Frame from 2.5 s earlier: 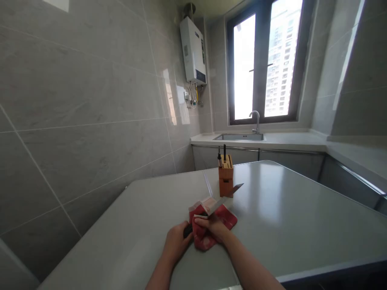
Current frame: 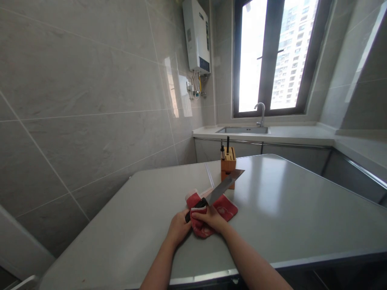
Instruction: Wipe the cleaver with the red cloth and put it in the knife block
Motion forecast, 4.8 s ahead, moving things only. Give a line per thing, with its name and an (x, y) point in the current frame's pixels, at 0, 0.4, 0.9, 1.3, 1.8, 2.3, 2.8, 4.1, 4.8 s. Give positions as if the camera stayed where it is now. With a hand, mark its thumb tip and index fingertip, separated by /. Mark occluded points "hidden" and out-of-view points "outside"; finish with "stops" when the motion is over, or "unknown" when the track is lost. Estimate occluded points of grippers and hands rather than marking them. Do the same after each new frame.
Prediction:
steel cleaver with black handle: hidden (213, 192) (208, 184) (208, 183) (207, 183) (208, 183) (203, 184) stops
right hand: (194, 214)/(195, 208) (199, 202)/(199, 201) (201, 200)/(199, 204) (201, 199)/(201, 206) (203, 198)/(204, 207) (201, 200)/(203, 207) (199, 204)/(200, 207) (200, 202)/(199, 207) (192, 223)/(195, 204)

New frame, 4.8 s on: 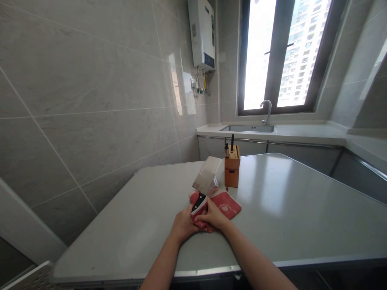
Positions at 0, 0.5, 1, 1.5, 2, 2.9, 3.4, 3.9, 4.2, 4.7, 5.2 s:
left hand: (207, 228)/(199, 207) (203, 222)/(199, 207) (201, 218)/(195, 209) (198, 213)/(193, 209) (190, 212)/(191, 211) stops
right hand: (196, 219)/(198, 200) (197, 211)/(200, 203) (201, 198)/(203, 206) (201, 199)/(201, 206) (199, 203)/(201, 208) (198, 206)/(201, 211) (198, 205)/(202, 210) stops

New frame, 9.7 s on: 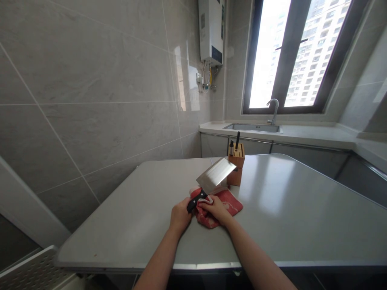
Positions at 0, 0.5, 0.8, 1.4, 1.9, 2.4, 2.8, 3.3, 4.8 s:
steel cleaver with black handle: (212, 179) (212, 179) (211, 178) (204, 179) (204, 178) (206, 179) (208, 178) (210, 178) (269, 136)
left hand: (192, 207)/(193, 206) (192, 207)/(193, 206) (195, 209)/(194, 202) (200, 215)/(199, 209) (201, 216)/(199, 212) (202, 213)/(198, 214) (202, 212)/(199, 214) (199, 208)/(200, 205) (255, 140)/(242, 146)
right hand: (199, 204)/(202, 205) (199, 205)/(202, 205) (200, 203)/(202, 205) (197, 211)/(198, 203) (199, 212)/(198, 201) (202, 201)/(202, 199) (205, 196)/(205, 201) (204, 197)/(204, 200) (202, 202)/(204, 204)

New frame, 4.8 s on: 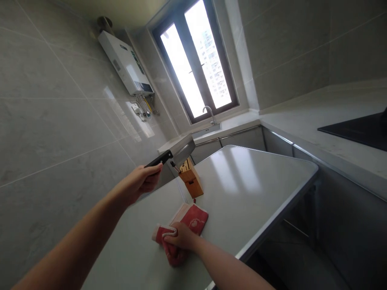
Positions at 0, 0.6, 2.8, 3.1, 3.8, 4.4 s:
steel cleaver with black handle: (177, 155) (178, 164) (183, 156) stops
left hand: (165, 165)/(159, 174) (166, 165)/(164, 174) (175, 135)/(170, 137) (180, 140)/(174, 141) (184, 149)/(180, 150) (182, 177)/(178, 170)
right hand: (167, 239)/(171, 239) (167, 239)/(174, 240) (165, 240)/(170, 240) (166, 240)/(170, 241) (166, 241)/(168, 241) (171, 227)/(173, 227)

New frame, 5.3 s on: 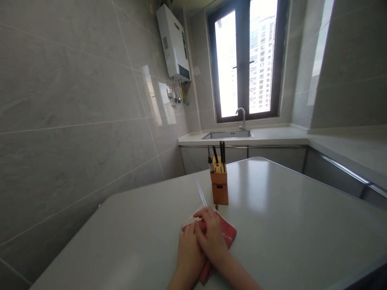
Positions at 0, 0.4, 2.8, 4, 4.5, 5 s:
steel cleaver with black handle: (223, 154) (223, 154) (184, 142) (97, 179) stops
red cloth: (215, 240) (208, 253) (209, 245) (208, 241) stops
wooden knife block: (220, 183) (220, 183) (192, 170) (107, 209) (106, 208) (105, 206)
left hand: (205, 238)/(207, 230) (196, 233)/(198, 225) (191, 160)/(177, 160) (109, 199)/(85, 204) unknown
right hand: (200, 222)/(197, 218) (189, 228)/(186, 229) (195, 235)/(196, 231) stops

